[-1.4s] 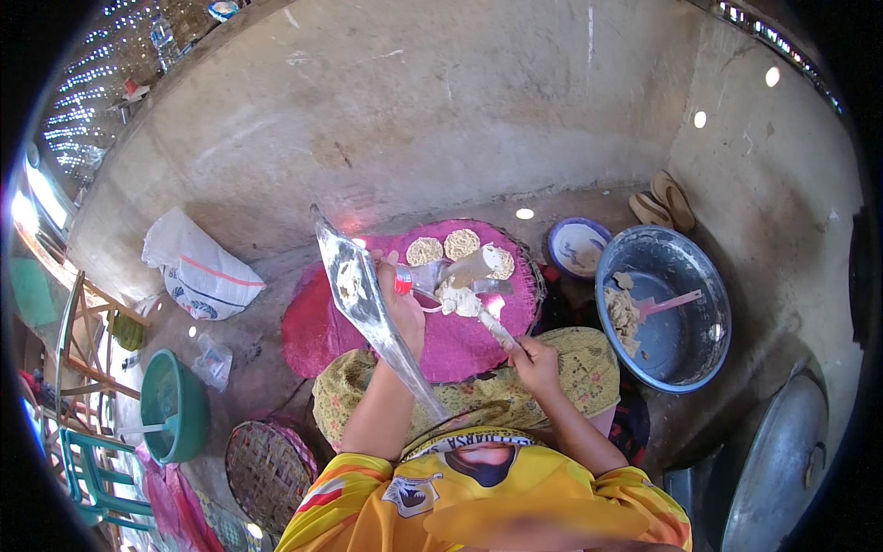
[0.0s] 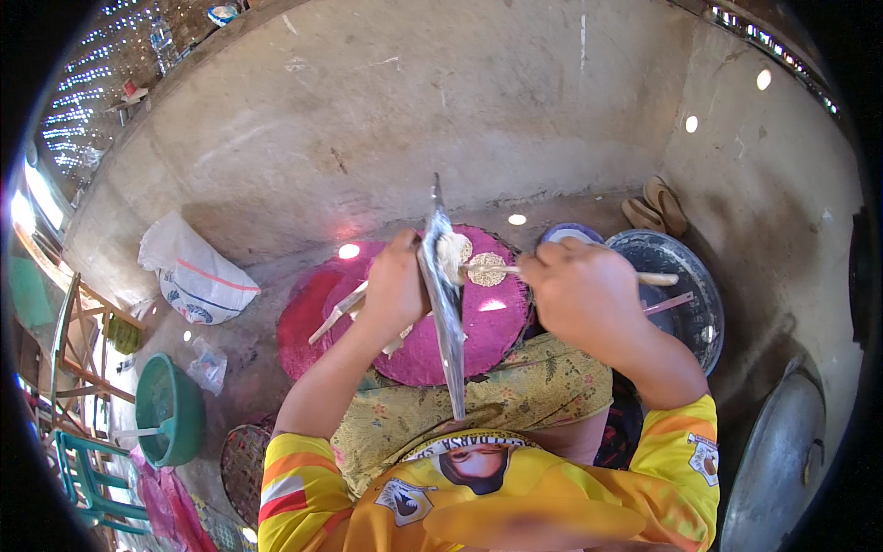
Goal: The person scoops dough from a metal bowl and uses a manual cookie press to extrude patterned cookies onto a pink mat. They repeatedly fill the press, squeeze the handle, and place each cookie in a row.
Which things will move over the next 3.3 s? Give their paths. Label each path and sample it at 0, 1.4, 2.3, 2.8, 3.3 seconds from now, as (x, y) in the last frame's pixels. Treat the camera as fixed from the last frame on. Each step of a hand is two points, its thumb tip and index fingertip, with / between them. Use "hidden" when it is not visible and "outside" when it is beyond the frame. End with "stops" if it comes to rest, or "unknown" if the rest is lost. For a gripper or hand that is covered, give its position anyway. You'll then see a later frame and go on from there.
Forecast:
metal press handle with red barrel: (441, 269) (408, 270) (305, 241) (301, 256) (305, 261)
wooden press handle with white plunger: (356, 304) (383, 345) (407, 311) (407, 299) (414, 297)
wooden spatula: (559, 273) (507, 259) (466, 322) (466, 329) (481, 320)
left hand: (445, 273)/(428, 252) (389, 247)/(405, 241) (340, 240)/(335, 230) (324, 246)/(320, 227) (332, 248)/(327, 238)
right hand: (540, 292)/(534, 274) (528, 284)/(522, 265) (486, 336)/(484, 340) (484, 347)/(486, 365) (502, 340)/(501, 339)

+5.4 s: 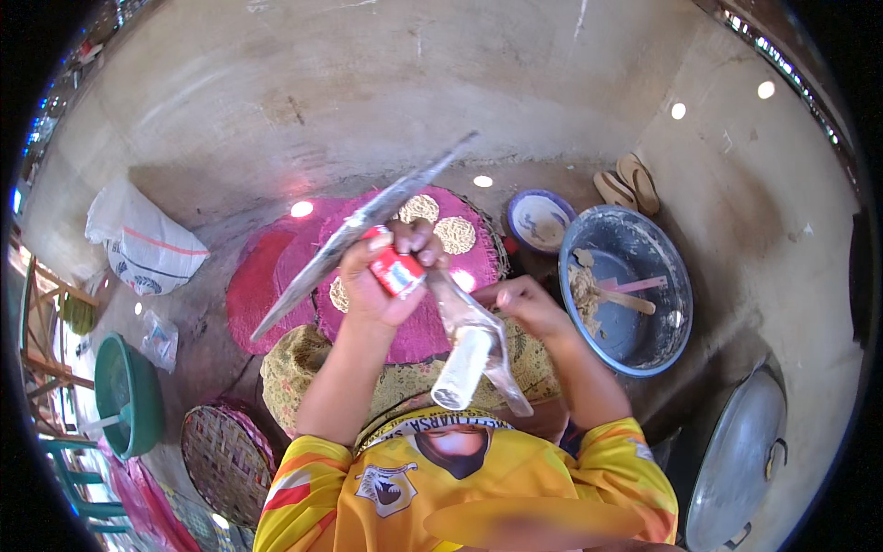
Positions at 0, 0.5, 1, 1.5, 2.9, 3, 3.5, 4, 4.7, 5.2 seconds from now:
metal press handle with red barrel: (362, 230) (374, 270) (406, 268) (433, 231) (412, 251) (405, 252) (424, 233) (416, 243) (353, 239) (388, 227)
wooden press handle with white plunger: (472, 341) (480, 279) (449, 296) (508, 265) (435, 218) (428, 217) (441, 203) (434, 216) (367, 214) (416, 207)
left hand: (367, 243)/(400, 250) (396, 284)/(378, 253) (402, 297)/(398, 281) (429, 268)/(425, 240) (401, 270)/(453, 263) (399, 269)/(449, 264) (422, 249)/(460, 254) (419, 263)/(463, 273) (384, 256)/(400, 255) (401, 261)/(452, 267)
right hand: (501, 295)/(479, 303) (493, 225)/(472, 215) (443, 311)/(466, 245) (507, 133)/(473, 65) (388, 167)/(410, 185) (378, 160)/(402, 182) (391, 144)/(423, 159) (380, 156)/(407, 170) (404, 257)/(417, 217) (412, 291)/(411, 224)

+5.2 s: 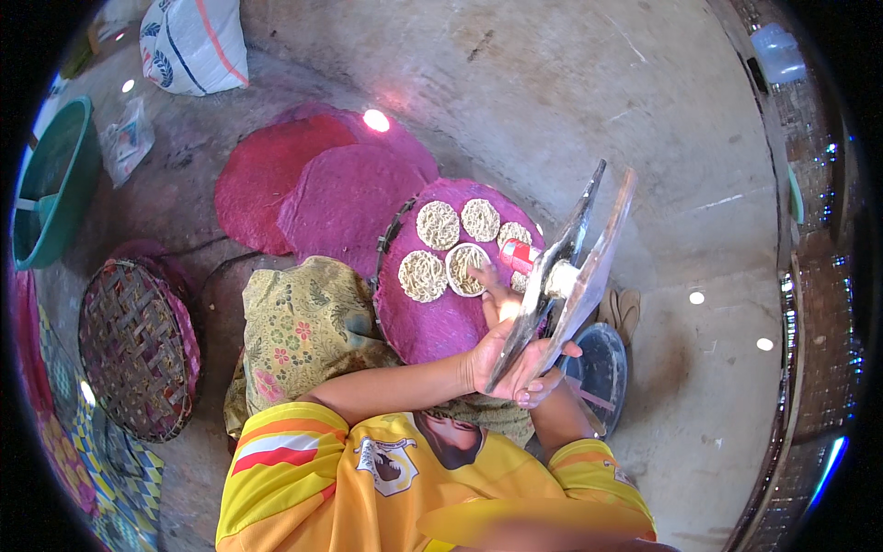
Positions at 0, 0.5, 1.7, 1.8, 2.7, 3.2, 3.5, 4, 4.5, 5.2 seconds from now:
metal press handle with red barrel: (542, 272) (569, 312) (570, 357) (562, 356) (464, 333) (483, 316) (473, 328) (473, 329) (294, 246) (263, 237)
wooden press handle with white plunger: (584, 284) (610, 338) (603, 386) (594, 386) (495, 332) (502, 312) (498, 326) (501, 324) (312, 209) (273, 202)
white plastic ring mold: (468, 269) (469, 269) (438, 327) stops
left hand: (527, 305)/(581, 355) (543, 333)/(585, 398) (541, 369)/(566, 442) (532, 371)/(557, 443) (490, 380)/(500, 398) (497, 347)/(504, 375) (491, 366)/(496, 395) (492, 379)/(483, 409) (343, 283)/(336, 306) (311, 262)/(300, 277)
right hand: (463, 302)/(508, 248) (456, 300)/(510, 242) (430, 356)/(480, 291) (428, 354)/(474, 288) (461, 246)/(461, 222) (483, 227)/(491, 206) (472, 238)/(484, 211) (516, 246)/(484, 243) (451, 330)/(456, 301) (421, 361)/(460, 304)

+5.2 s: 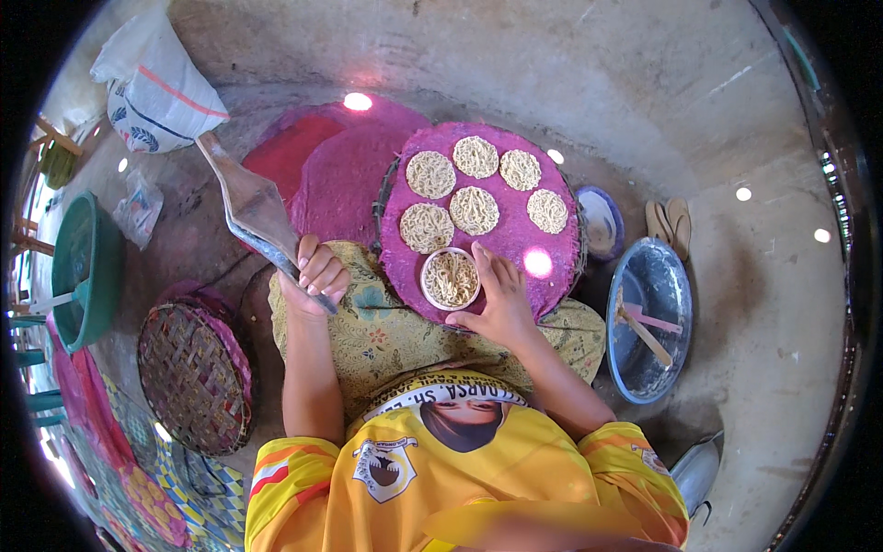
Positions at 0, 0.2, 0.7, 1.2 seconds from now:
metal press handle with red barrel: (254, 240) (254, 238) (260, 240) (399, 238)
wooden press handle with white plunger: (254, 207) (254, 205) (258, 206) (432, 220)
white plastic ring mold: (450, 279) (451, 277) (509, 269) (507, 277)
left hand: (304, 248)/(298, 264) (305, 247)/(298, 265) (306, 248)/(299, 266) (422, 285)/(424, 328)
right hand: (450, 318)/(475, 249) (448, 317)/(490, 235) (496, 304)/(552, 239) (566, 291)/(587, 235)

